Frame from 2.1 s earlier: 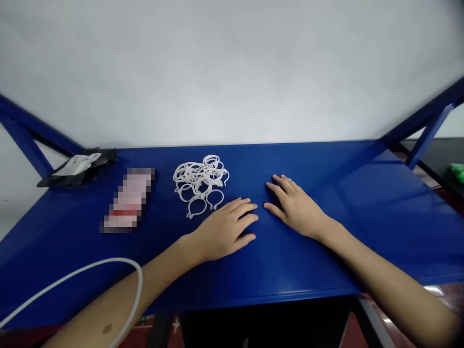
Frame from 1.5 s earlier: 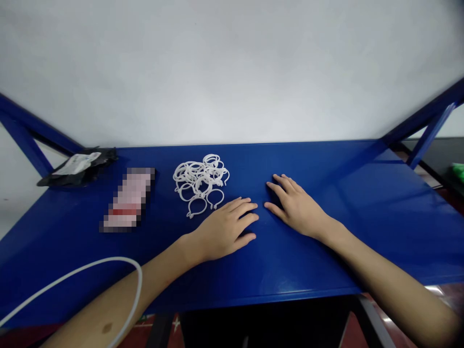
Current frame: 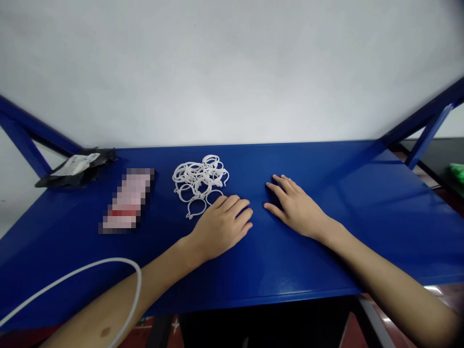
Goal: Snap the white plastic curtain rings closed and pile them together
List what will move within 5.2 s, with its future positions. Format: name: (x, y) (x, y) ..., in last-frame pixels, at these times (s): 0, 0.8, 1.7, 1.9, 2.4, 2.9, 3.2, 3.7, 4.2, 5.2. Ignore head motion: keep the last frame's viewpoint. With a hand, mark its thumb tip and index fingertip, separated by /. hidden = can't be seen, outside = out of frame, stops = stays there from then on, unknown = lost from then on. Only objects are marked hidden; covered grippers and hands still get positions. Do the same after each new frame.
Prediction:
white plastic curtain ring: (215, 197) (242, 206) (250, 215) (253, 214) (253, 215) (253, 222) (255, 214) (293, 179) stops
white plastic curtain ring: hidden hidden hidden hidden hidden hidden hidden hidden (256, 221) (256, 207)
left hand: (251, 222)/(251, 212) (249, 226)/(256, 217) (253, 222)/(251, 215) (247, 212)/(248, 212) (249, 215)/(252, 215) (248, 220)/(248, 231) (244, 215)/(251, 213) (215, 182)/(216, 179) (254, 225)/(256, 222) (243, 206)/(245, 202)
right hand: (266, 204)/(267, 183) (266, 205)/(268, 183) (260, 221)/(255, 218) (258, 220)/(256, 216) (259, 219)/(259, 219) (258, 229)/(258, 233) (258, 221)/(257, 220) (286, 180)/(291, 178) (259, 227)/(255, 219) (259, 214)/(261, 216)

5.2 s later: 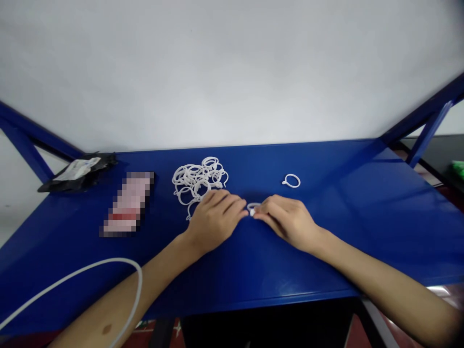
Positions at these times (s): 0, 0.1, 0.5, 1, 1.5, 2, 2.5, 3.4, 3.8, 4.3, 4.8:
white plastic curtain ring: (254, 209) (268, 191) (288, 180) stops
white plastic curtain ring: hidden hidden hidden (255, 218) (252, 224) (254, 224) (285, 180) (276, 180) stops
white plastic curtain ring: hidden hidden hidden hidden hidden hidden hidden (249, 222) (252, 211) (250, 221) (264, 189)
left hand: (242, 208)/(244, 204) (228, 191)/(227, 179) (220, 183)/(220, 184) (246, 216)/(250, 220) (248, 220)/(250, 228) (249, 225)/(252, 232) (215, 188)/(214, 180) (248, 224)/(249, 220) (242, 209)/(244, 208) (244, 216)/(247, 224) (219, 186)/(220, 178)
right hand: (258, 216)/(260, 217) (268, 197)/(270, 196) (282, 183)/(285, 180) (260, 221)/(256, 220) (255, 229)/(255, 229) (254, 231)/(258, 234) (286, 182)/(287, 183) (255, 228)/(251, 225) (263, 216)/(255, 208) (260, 225)/(254, 228) (267, 199)/(264, 200)

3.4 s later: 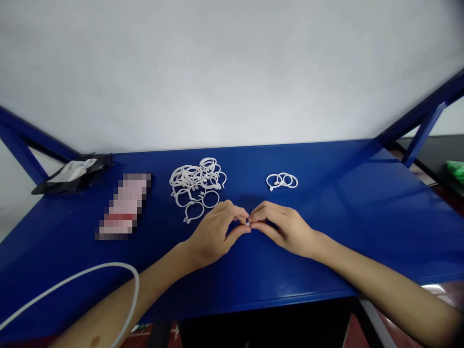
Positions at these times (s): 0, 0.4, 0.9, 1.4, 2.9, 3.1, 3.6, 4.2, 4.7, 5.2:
white plastic curtain ring: (247, 222) (250, 211) (248, 222) (262, 189) (268, 185) stops
white plastic curtain ring: hidden hidden hidden hidden (251, 219) (254, 223) (262, 193) stops
white plastic curtain ring: hidden hidden hidden hidden hidden hidden hidden hidden (246, 194) (253, 224)
left hand: (246, 224)/(247, 220) (240, 210)/(242, 209) (242, 217)/(245, 225) (217, 187)/(218, 178) (246, 220)/(253, 224) (247, 227)/(258, 228) (239, 208)/(245, 201) (201, 169)/(206, 168) (240, 199)/(243, 198) (247, 222)/(253, 228)
right hand: (253, 228)/(249, 226) (261, 216)/(253, 208) (258, 226)/(252, 228) (265, 199)/(262, 200) (256, 223)/(256, 226) (258, 227)/(257, 231) (264, 204)/(262, 202) (275, 196)/(268, 195) (264, 212)/(258, 196) (259, 225)/(256, 230)

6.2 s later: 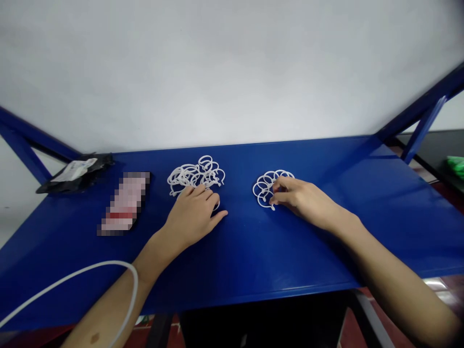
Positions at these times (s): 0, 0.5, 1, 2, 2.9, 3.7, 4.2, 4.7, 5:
white plastic curtain ring: (222, 205) (229, 206) (250, 214) (248, 220) (281, 209) (275, 212) (274, 209) stops
left hand: (225, 210)/(216, 208) (232, 212)/(230, 218) (248, 227)/(250, 229) (246, 218)/(246, 219) (214, 183)/(215, 178) (258, 204)/(253, 197) (257, 204)/(255, 195) (223, 184)/(228, 176) (210, 186)/(206, 180)
right hand: (276, 198)/(271, 206) (277, 196)/(267, 199) (250, 210)/(253, 207) (255, 222)/(250, 226) (285, 203)/(282, 203) (280, 211)/(284, 209) (283, 209)/(284, 207) (283, 210)/(286, 204) (281, 203)/(281, 197)

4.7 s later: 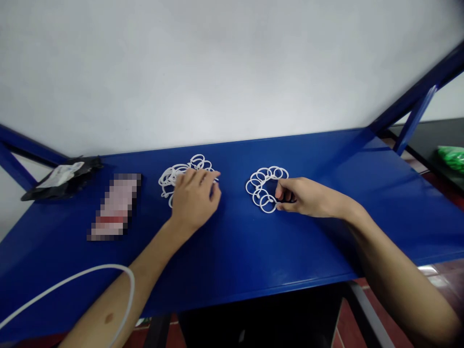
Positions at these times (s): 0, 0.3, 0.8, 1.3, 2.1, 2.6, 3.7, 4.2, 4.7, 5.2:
white plastic curtain ring: hidden hidden hidden (246, 208) (265, 191) (284, 206) stops
white plastic curtain ring: hidden hidden hidden hidden hidden hidden hidden hidden (210, 188) (234, 208)
white plastic curtain ring: hidden hidden hidden hidden hidden hidden hidden hidden (218, 196) (233, 222)
left hand: (216, 183)/(221, 175) (204, 186)/(199, 180) (203, 180)/(204, 183) (238, 210)/(239, 209) (215, 190)/(224, 185) (198, 188)/(201, 184) (197, 189)/(195, 188) (195, 189)/(199, 187) (203, 186)/(206, 182) (227, 205)/(227, 206)
right hand: (277, 207)/(281, 201) (275, 200)/(275, 194) (267, 186)/(266, 183) (251, 215)/(246, 207) (264, 192)/(259, 185) (282, 198)/(283, 198) (284, 198)/(286, 199) (285, 184)/(285, 185) (253, 206)/(248, 198) (239, 216)/(242, 215)

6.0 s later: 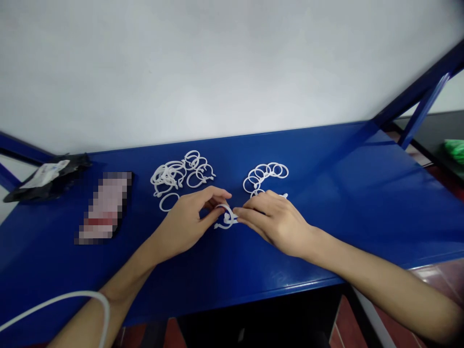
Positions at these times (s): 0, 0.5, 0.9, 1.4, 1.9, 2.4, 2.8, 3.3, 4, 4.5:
white plastic curtain ring: (231, 216) (238, 205) (237, 208) (238, 220) (295, 197) (292, 197) hidden hidden (288, 199) hidden
white plastic curtain ring: (223, 217) (204, 195) (199, 195) (199, 195) (212, 199) (226, 204) (239, 209) (235, 200) (236, 216) (240, 218)
left hand: (227, 206)/(231, 198) (206, 200)/(222, 187) (235, 207)/(234, 202) (234, 217)/(245, 224) (211, 203)/(210, 198) (211, 201)/(218, 201) (237, 224)/(243, 228) (227, 201)/(226, 196) (230, 210)/(234, 213) (238, 214)/(238, 214)
right hand: (241, 218)/(235, 212) (248, 212)/(240, 206) (247, 214)/(239, 210) (246, 225)/(239, 225) (294, 189)/(294, 193) (290, 188)/(292, 191) (265, 193)/(263, 194) (245, 198)/(242, 186) (249, 217)/(242, 215) (255, 213)/(245, 210)

